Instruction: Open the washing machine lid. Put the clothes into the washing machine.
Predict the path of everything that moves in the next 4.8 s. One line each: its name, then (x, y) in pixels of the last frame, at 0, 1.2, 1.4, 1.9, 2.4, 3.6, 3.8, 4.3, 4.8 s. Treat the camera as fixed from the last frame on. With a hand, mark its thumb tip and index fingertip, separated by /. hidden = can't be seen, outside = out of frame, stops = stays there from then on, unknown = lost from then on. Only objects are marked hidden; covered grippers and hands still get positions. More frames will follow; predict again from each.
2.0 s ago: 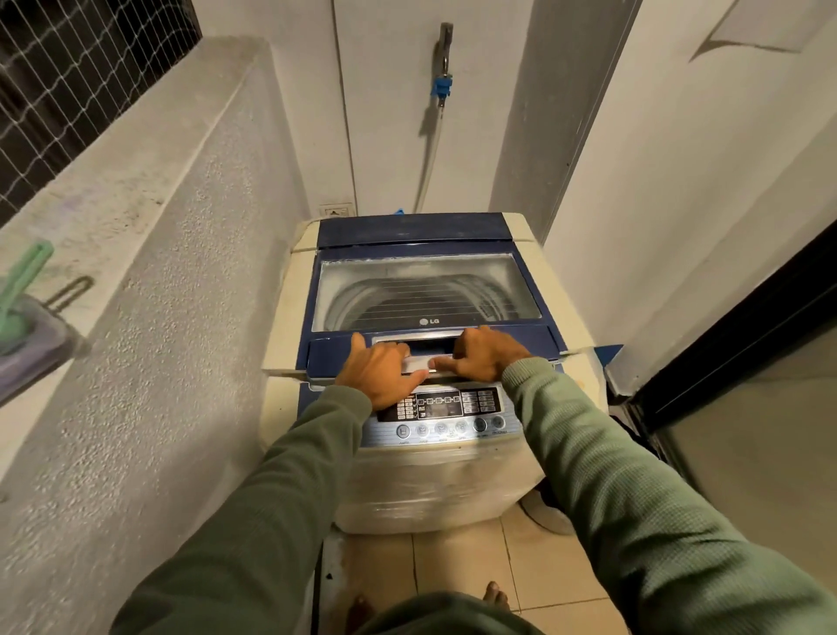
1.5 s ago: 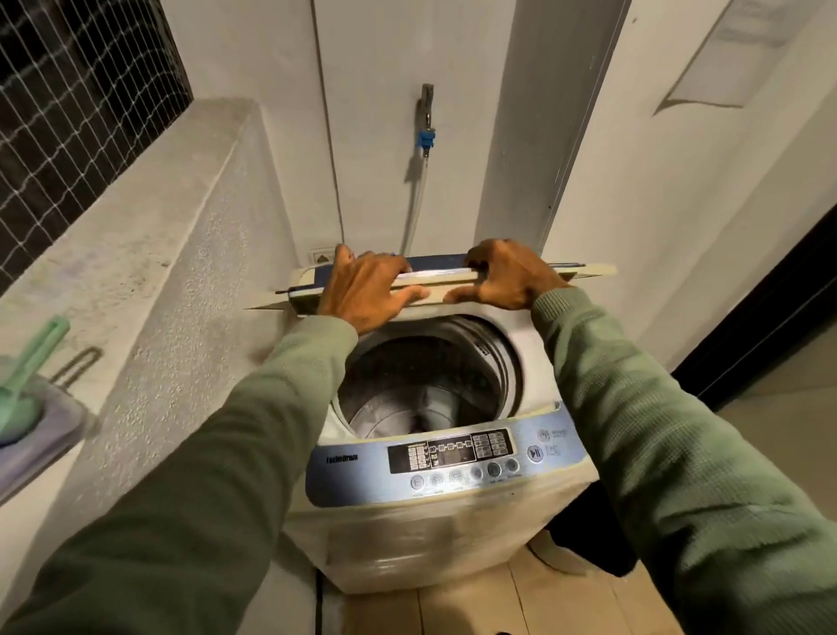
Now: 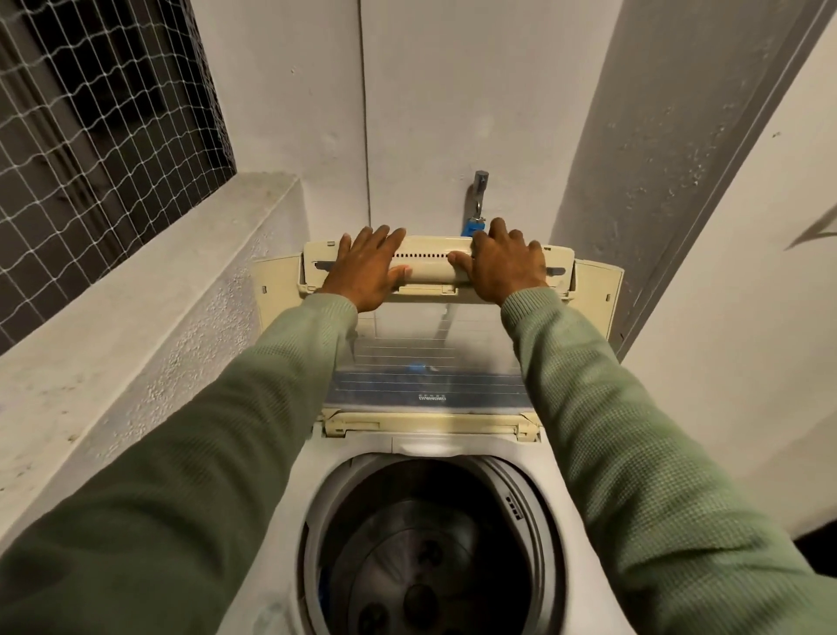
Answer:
left hand: (407, 265)/(402, 229) (403, 315)/(406, 258) (420, 342)/(422, 281) (471, 457)/(480, 383) (652, 614)/(655, 529) outside outside outside outside
right hand: (454, 253)/(481, 243) (464, 293)/(482, 269) (468, 323)/(484, 294) (512, 470)/(523, 422) (726, 613)/(720, 544) outside outside outside outside

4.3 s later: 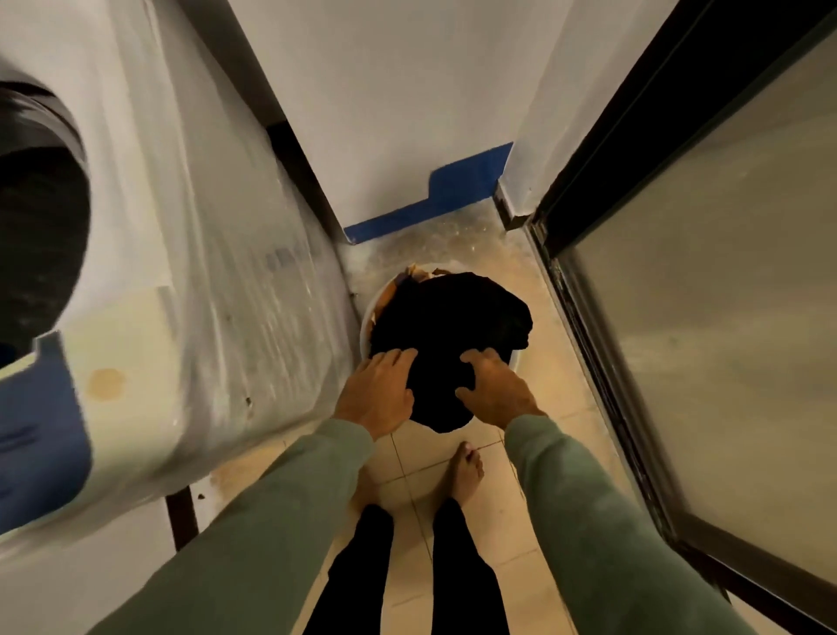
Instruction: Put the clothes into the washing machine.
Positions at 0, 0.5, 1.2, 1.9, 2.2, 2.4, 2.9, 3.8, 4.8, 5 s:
black garment: (447, 340) (449, 344) (459, 342) (455, 187) outside outside hidden hidden outside outside
left hand: (411, 381)/(415, 340) (422, 370)/(423, 329) (452, 384)/(417, 289) outside unknown
right hand: (460, 389)/(464, 356) (482, 356)/(482, 316) (488, 296)/(478, 299) (603, 219)/(586, 55) (447, 88)/outside outside unknown

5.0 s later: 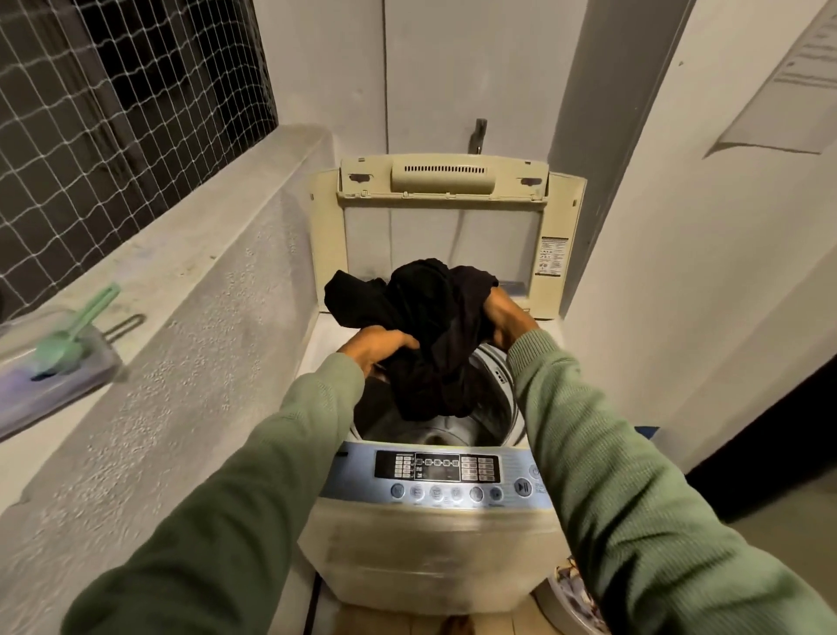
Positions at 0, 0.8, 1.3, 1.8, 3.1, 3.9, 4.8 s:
black garment: (429, 327) (428, 398) (432, 434) (432, 434) (432, 434) (432, 434) hidden
left hand: (418, 342)/(408, 344) (416, 379)/(408, 385) (418, 380)/(405, 379) (421, 368)/(420, 364) (606, 426)/(616, 415) (692, 493)/(697, 484) (637, 545)/(628, 516)
right hand: (461, 280)/(447, 295) (457, 339)/(448, 344) (448, 358)/(443, 363) (444, 352)/(440, 359) (634, 427)/(623, 429) (719, 489)/(718, 494) (655, 559)/(657, 551)

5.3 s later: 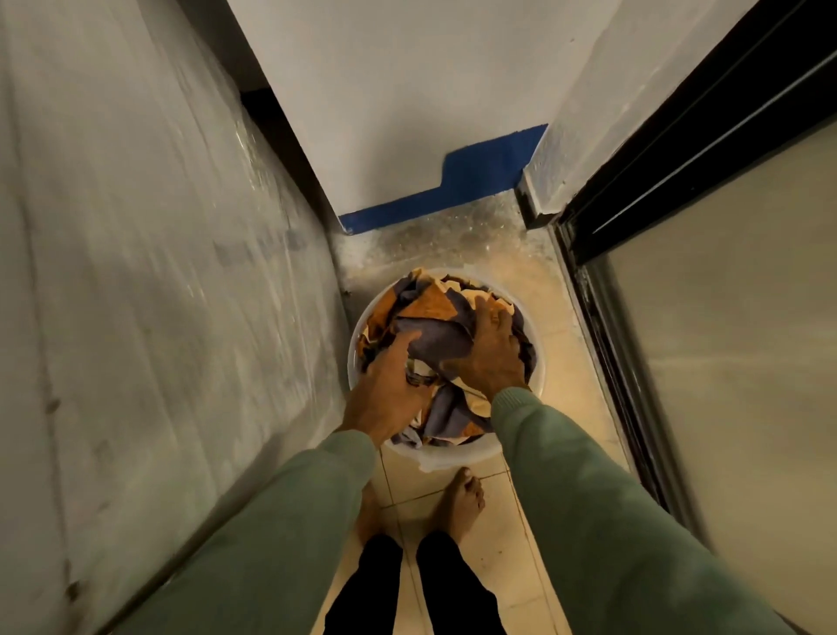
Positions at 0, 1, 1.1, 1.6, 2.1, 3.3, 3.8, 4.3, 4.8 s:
orange, beige and grey patterned sheet: (442, 354) (487, 358) (504, 351) (575, 262) outside hidden hidden hidden hidden
left hand: (434, 380)/(419, 323) (477, 448)/(426, 288) (523, 497)/(434, 271) unknown
right hand: (443, 359)/(479, 303) (546, 305)/(544, 306) (563, 286)/(557, 289) unknown

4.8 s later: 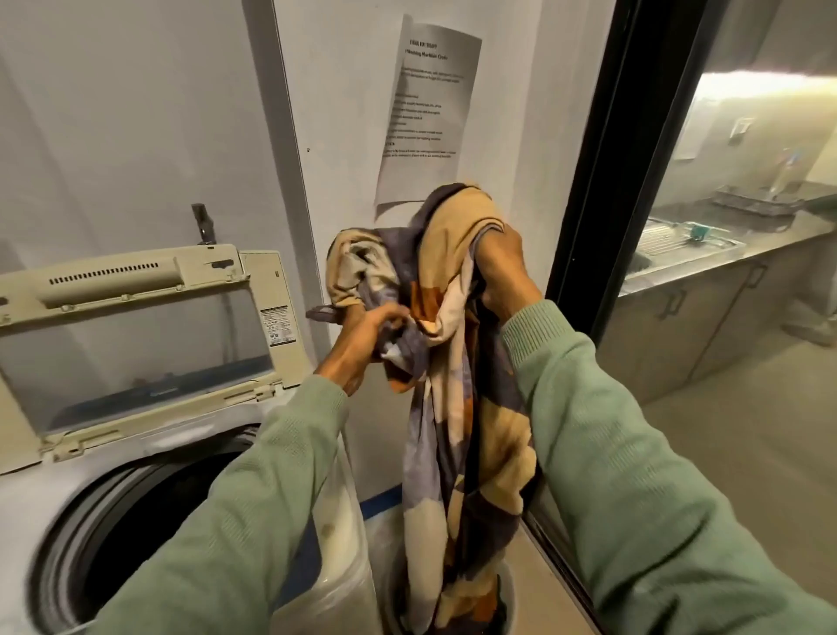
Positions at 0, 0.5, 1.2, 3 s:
orange, beige and grey patterned sheet: (451, 354) (447, 355) (445, 318) (441, 358)
left hand: (414, 314)/(404, 308) (413, 292)/(364, 264) (408, 262)/(426, 264) (399, 346)/(407, 330)
right hand: (472, 233)/(465, 227) (421, 263)/(428, 252) (413, 427)/(488, 352) (445, 330)/(454, 269)

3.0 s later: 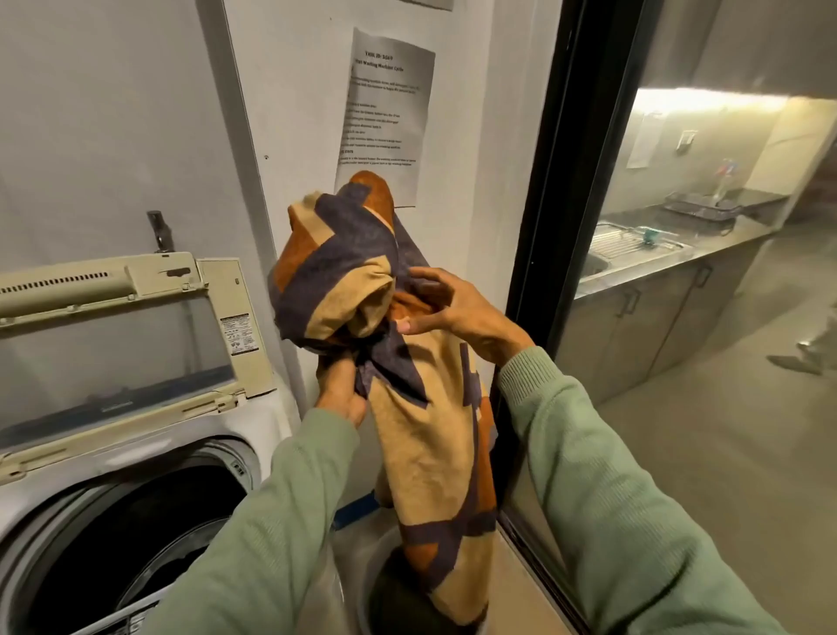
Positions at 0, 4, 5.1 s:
orange, beige and grey patterned sheet: (399, 360) (166, 515) (167, 549)
left hand: (358, 350)/(366, 334) (95, 548)/(100, 562) (85, 523)/(100, 509)
right hand: (399, 332)/(408, 273) (190, 475)/(208, 472) (109, 490)/(107, 494)

